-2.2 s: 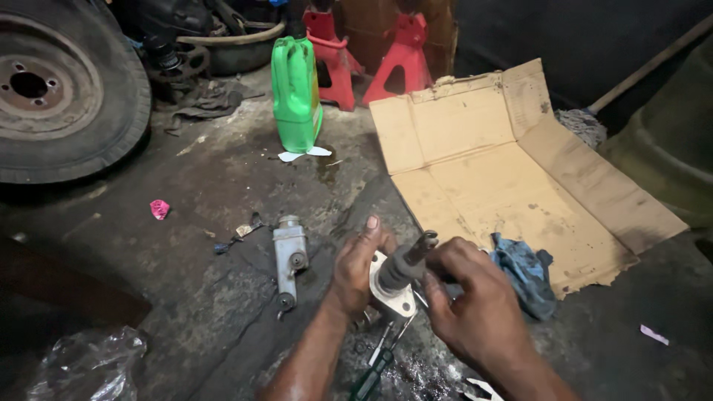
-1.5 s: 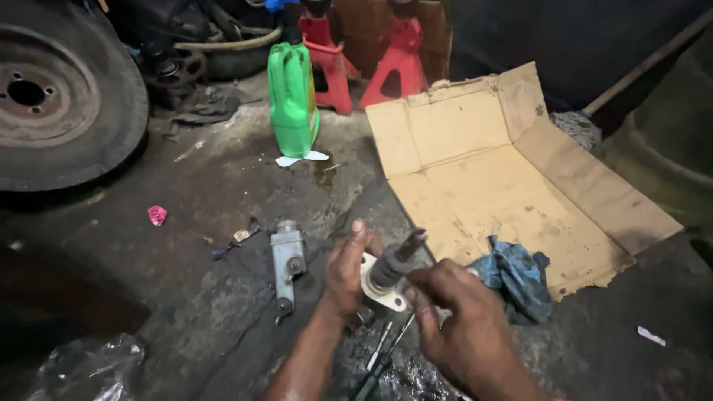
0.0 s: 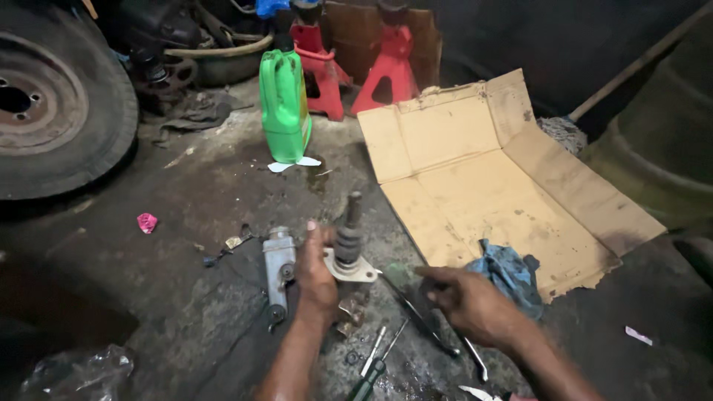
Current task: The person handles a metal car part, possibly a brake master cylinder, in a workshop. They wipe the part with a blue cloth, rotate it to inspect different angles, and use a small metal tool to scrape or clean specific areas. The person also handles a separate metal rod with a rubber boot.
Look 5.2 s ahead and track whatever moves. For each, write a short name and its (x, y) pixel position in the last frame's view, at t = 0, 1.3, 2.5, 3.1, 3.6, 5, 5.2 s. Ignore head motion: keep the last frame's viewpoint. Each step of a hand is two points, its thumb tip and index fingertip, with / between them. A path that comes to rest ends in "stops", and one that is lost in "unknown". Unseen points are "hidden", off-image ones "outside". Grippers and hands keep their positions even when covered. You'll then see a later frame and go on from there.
metal master cylinder with rubber-booted rod: (348, 267) (353, 260) (421, 260) (401, 252) (343, 219) (353, 268) (347, 271)
blue cloth: (509, 276) (465, 288) (456, 243) (443, 292) (454, 297) (496, 279) (496, 279)
green sandpaper piece: (398, 275) (398, 275) hidden hidden hidden hidden (454, 270)
left hand: (309, 226)/(344, 238) (317, 231)/(337, 235) (439, 276)/(439, 251) (392, 279)/(374, 225) (362, 241)/(334, 204) (357, 289)/(360, 240) (343, 277)/(352, 236)
right hand: (436, 297)/(422, 271) (474, 234)/(460, 227) (439, 252)/(434, 231) (464, 247)/(460, 238) (476, 267)/(465, 244) (417, 279)/(422, 273) (439, 275)/(448, 241)

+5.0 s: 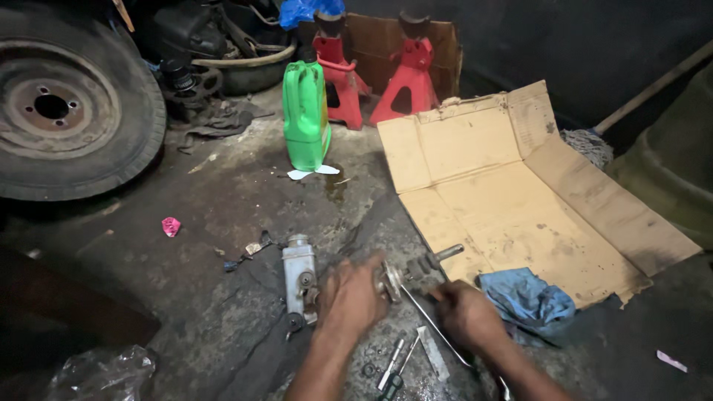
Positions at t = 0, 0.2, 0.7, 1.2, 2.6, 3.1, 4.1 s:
metal master cylinder with rubber-booted rod: (373, 281) (367, 283) (388, 295) (404, 304) (398, 296) (396, 293) (395, 288)
green sandpaper piece: hidden (477, 286) (452, 297) (440, 298) (438, 309) stops
left hand: (377, 302)/(381, 252) (364, 289)/(373, 248) (386, 289)/(401, 262) (416, 305)/(422, 290) (409, 299)/(429, 294) (403, 294)/(435, 287) (415, 301)/(433, 277)
right hand: (437, 293)/(442, 287) (461, 290)/(470, 256) (433, 295)/(438, 277) (443, 295)/(435, 279) (432, 316)/(432, 320) (435, 315)/(437, 316) (421, 324)/(429, 320)

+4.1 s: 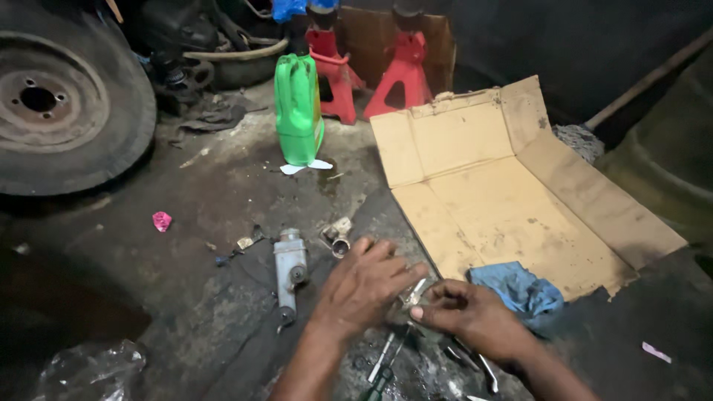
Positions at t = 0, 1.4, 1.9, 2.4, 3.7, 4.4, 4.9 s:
metal master cylinder with rubber-booted rod: (388, 281) (388, 280) (389, 281) (391, 283) (380, 266) stops
left hand: (407, 294)/(425, 270) (405, 289)/(425, 269) (405, 303)/(424, 269) (403, 282)/(424, 269) (380, 236)/(356, 238) (382, 236)/(370, 232) (375, 235)/(366, 230)
right hand: (414, 316)/(421, 313) (414, 317)/(427, 316) (414, 323)/(431, 309) (416, 321)/(430, 303) (417, 291)/(417, 283) (416, 303)/(417, 294) (414, 308)/(422, 301)

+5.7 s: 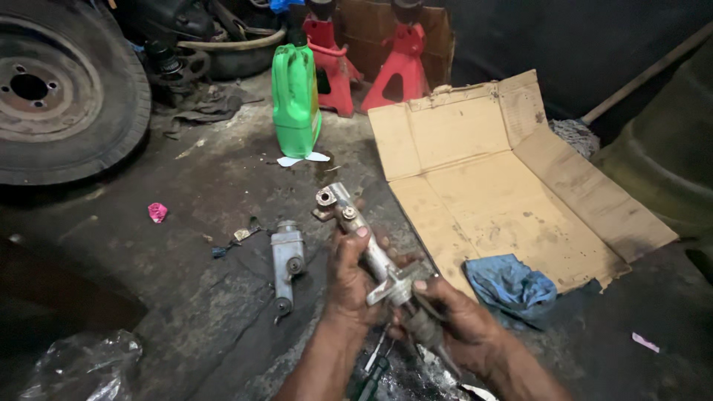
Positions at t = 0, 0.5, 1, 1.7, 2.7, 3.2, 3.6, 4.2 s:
metal master cylinder with rubber-booted rod: (377, 261) (370, 259) (370, 259) (363, 248) (363, 255) (377, 247) (363, 252) (365, 258)
green sandpaper piece: (417, 275) (415, 273) (416, 274) (406, 273) (404, 300) (421, 283) (406, 294) (406, 281)
left hand: (363, 235)/(361, 205) (352, 232)/(355, 203) (350, 232)/(360, 207) (349, 234)/(351, 191) (345, 234)/(344, 200) (364, 213)/(365, 203) (354, 222)/(350, 217) (350, 230)/(347, 198)
right hand: (418, 281)/(400, 287) (414, 285)/(397, 292) (412, 287)/(396, 295) (399, 300)/(402, 291) (390, 313)/(406, 287) (423, 274)/(409, 285) (393, 302)/(405, 285) (404, 297)/(397, 304)

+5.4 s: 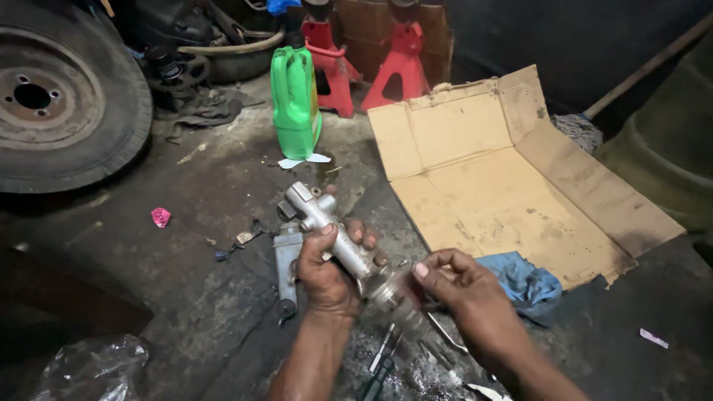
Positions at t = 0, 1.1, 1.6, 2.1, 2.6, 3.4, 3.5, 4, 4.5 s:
metal master cylinder with rubber-booted rod: (353, 257) (356, 258) (353, 257) (352, 259) (355, 253) (363, 260) (360, 255) (359, 257) (368, 250)
green sandpaper piece: (408, 281) (400, 317) (394, 311) (400, 318) (400, 307) (403, 284) (407, 300) (398, 300) (407, 274)
left hand: (329, 231)/(332, 190) (334, 234)/(339, 188) (328, 232)/(335, 189) (324, 233)/(333, 189) (328, 229)/(332, 187) (339, 233)/(343, 189) (338, 234)/(339, 192) (336, 234)/(339, 191) (360, 213)/(366, 201)
right hand: (417, 269)/(412, 274) (382, 322)/(400, 308) (387, 325)/(403, 305) (385, 327)/(401, 308) (389, 311)/(404, 287) (403, 286)/(394, 289) (396, 309)/(406, 291) (389, 314)/(401, 289) (399, 285)/(402, 279)

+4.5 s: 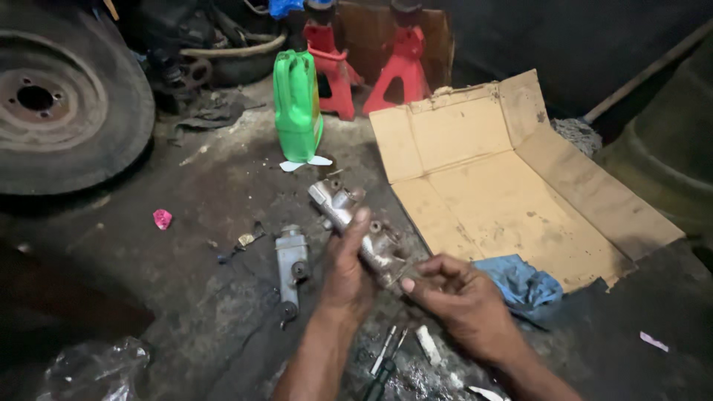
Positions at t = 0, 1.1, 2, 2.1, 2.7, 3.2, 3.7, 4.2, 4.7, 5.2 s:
metal master cylinder with rubber-booted rod: (371, 251) (369, 260) (376, 277) (368, 264) (358, 267) (358, 262) (354, 267) (356, 275) (361, 277) (352, 280)
green sandpaper piece: (410, 275) (406, 301) (412, 306) (401, 300) (414, 295) (413, 304) (435, 317) (445, 317) stops
small flat metal scraper blade: (429, 345) hidden hidden hidden hidden hidden hidden (432, 262) (388, 308) (413, 301)
left hand: (363, 214)/(369, 201) (369, 224)/(377, 231) (365, 237)/(378, 241) (360, 231)/(377, 233) (337, 227)/(349, 232) (335, 224)/(353, 230) (318, 214)/(349, 226) (313, 206)/(360, 230) (316, 207)/(366, 230) (305, 207)/(355, 233)
right hand: (403, 286)/(405, 280) (398, 315)/(410, 307) (401, 301)/(406, 317) (396, 321)/(399, 320) (429, 285)/(413, 301) (394, 313)/(401, 289) (426, 335)/(435, 326) (433, 280)/(423, 277) (403, 313)/(393, 302) (424, 307)/(418, 299)

